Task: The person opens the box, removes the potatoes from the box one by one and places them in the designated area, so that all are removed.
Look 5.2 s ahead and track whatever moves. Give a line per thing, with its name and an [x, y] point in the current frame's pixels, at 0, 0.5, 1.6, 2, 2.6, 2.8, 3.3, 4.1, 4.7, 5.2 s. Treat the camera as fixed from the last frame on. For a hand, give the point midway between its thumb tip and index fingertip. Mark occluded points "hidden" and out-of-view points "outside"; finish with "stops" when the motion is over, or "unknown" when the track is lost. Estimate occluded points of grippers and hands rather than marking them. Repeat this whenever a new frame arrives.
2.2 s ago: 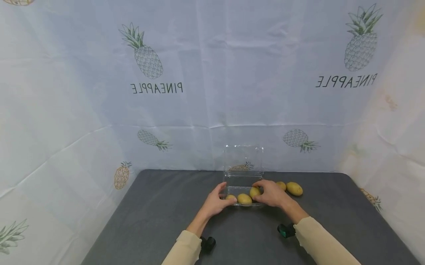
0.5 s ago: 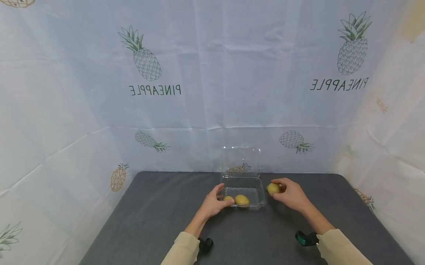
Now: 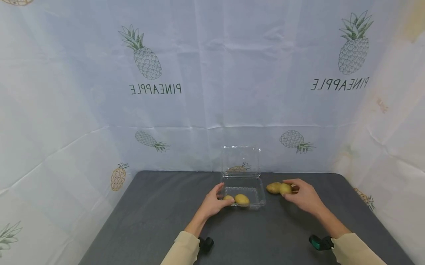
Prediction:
yellow potato: [286, 189] [297, 188] [305, 191] stops
right hand: [285, 190] [298, 189] [307, 192] [309, 193] [302, 189] [297, 189] [283, 188] [263, 189] [252, 191] [246, 194]

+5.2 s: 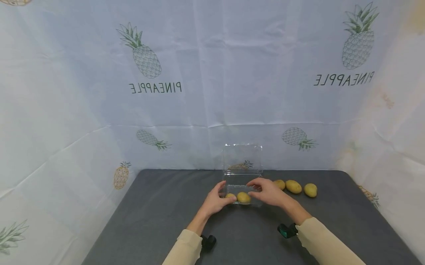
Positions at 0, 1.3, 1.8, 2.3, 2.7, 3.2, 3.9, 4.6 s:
yellow potato: [244, 198] [242, 196] [241, 194] [242, 192] [247, 192] [258, 192] [274, 193] [286, 197]
right hand: [248, 192] [240, 197] [239, 196] [241, 192] [246, 192] [256, 193] [272, 193] [284, 198]

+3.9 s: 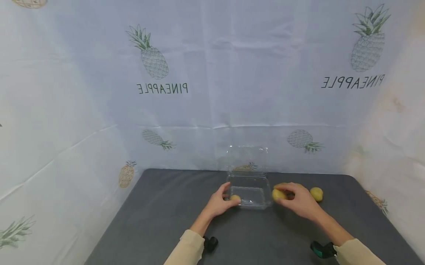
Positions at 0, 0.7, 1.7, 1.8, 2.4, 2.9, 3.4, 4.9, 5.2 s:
yellow potato: [279, 196] [291, 199] stops
right hand: [277, 195] [289, 200] [289, 199] [289, 197] [275, 189] [258, 191] [247, 192] [235, 199] [238, 195]

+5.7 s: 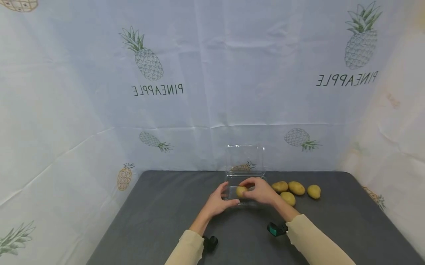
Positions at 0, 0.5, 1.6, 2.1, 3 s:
yellow potato: [242, 192] [248, 194] [274, 199] [287, 200] [304, 200]
right hand: [241, 192] [248, 195] [274, 201] [288, 202] [304, 201]

